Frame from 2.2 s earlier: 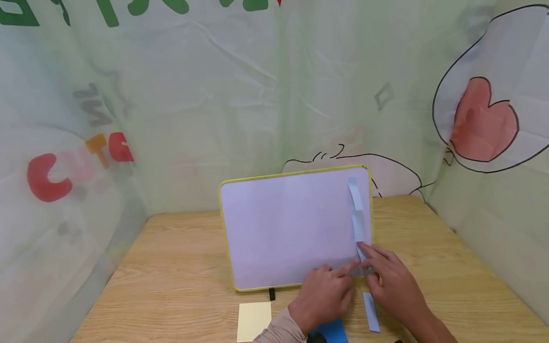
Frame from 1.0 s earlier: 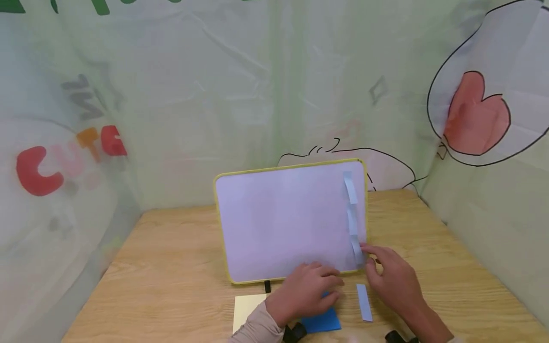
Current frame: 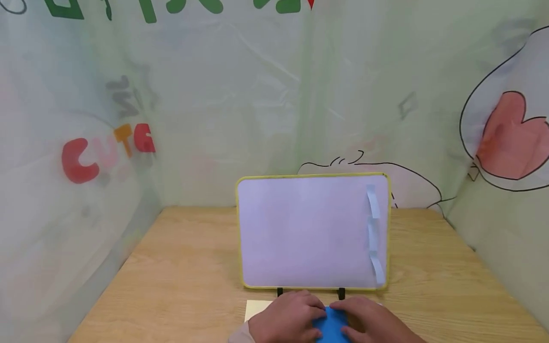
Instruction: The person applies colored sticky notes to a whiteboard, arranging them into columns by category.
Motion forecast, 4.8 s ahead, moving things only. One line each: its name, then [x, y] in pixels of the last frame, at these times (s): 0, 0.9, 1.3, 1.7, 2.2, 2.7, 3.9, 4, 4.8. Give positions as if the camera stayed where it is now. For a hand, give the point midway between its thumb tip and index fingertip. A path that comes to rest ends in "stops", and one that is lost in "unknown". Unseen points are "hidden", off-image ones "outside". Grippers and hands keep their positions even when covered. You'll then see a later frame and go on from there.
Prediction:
blue square sticky note: [331, 325] [331, 325] [331, 325] [333, 322] [328, 316] [330, 310] [333, 306] [334, 306] [337, 299]
left hand: [337, 326] [339, 331] [338, 330] [340, 325] [330, 328] outside outside stops
right hand: [349, 316] [351, 328] [350, 328] [347, 326] [346, 322] [346, 320] [347, 307] [349, 307] [358, 300]

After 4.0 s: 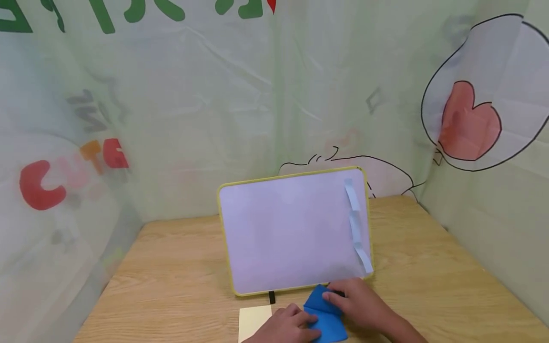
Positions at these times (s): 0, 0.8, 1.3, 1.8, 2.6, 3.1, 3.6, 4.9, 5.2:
blue square sticky note: [323, 300] [326, 293] [330, 292] [333, 293] [335, 294] [337, 292] [343, 287] [335, 272] [330, 261]
right hand: [338, 299] [346, 290] [350, 289] [352, 288] [353, 288] [357, 287] [362, 282] [353, 265] [348, 253]

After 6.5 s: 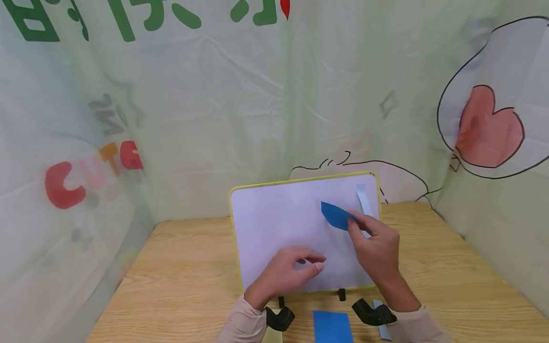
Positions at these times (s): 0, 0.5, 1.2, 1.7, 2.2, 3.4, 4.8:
blue square sticky note: [338, 216] [333, 203] [325, 194] [322, 196] stops
left hand: [337, 261] [333, 229] [323, 213] [323, 203] [325, 198] [321, 211] [320, 210]
right hand: [362, 217] [352, 208] [340, 202] [332, 203] [330, 206] [334, 200] [335, 203]

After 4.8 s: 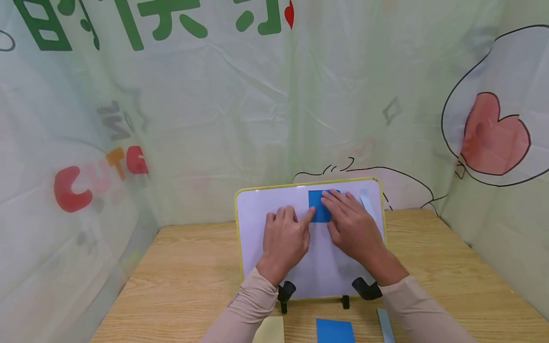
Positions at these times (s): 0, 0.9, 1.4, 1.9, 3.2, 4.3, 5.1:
left hand: [324, 216] [323, 218] [321, 218] [320, 218] [321, 218] [317, 227] [332, 285]
right hand: [338, 209] [324, 207] [333, 209] [347, 205] [342, 209] [355, 209] [350, 251]

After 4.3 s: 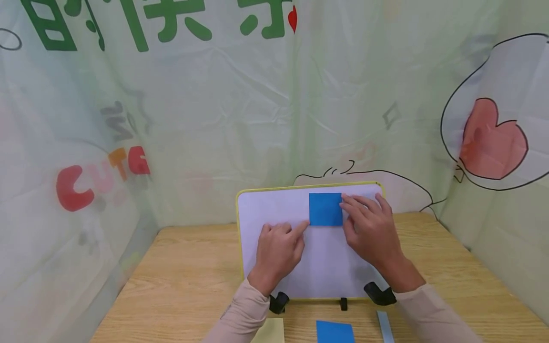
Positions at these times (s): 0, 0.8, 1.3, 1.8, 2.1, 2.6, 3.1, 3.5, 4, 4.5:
left hand: [318, 228] [333, 287] [331, 312] [332, 323] [332, 324] [334, 331] [334, 338] [328, 334] [330, 338] [328, 327]
right hand: [356, 210] [351, 252] [347, 295] [346, 338] [346, 342] [345, 338] stops

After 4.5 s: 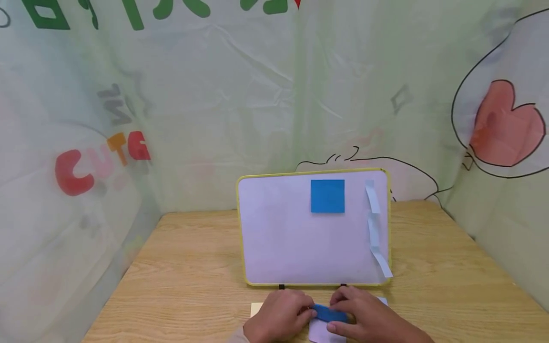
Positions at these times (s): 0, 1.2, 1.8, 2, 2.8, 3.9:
blue square sticky note: [329, 313] [328, 304] [329, 305] [330, 303] [331, 296] [339, 275]
right hand: [341, 322] [343, 304] [345, 301] [345, 300] [348, 290] [360, 279]

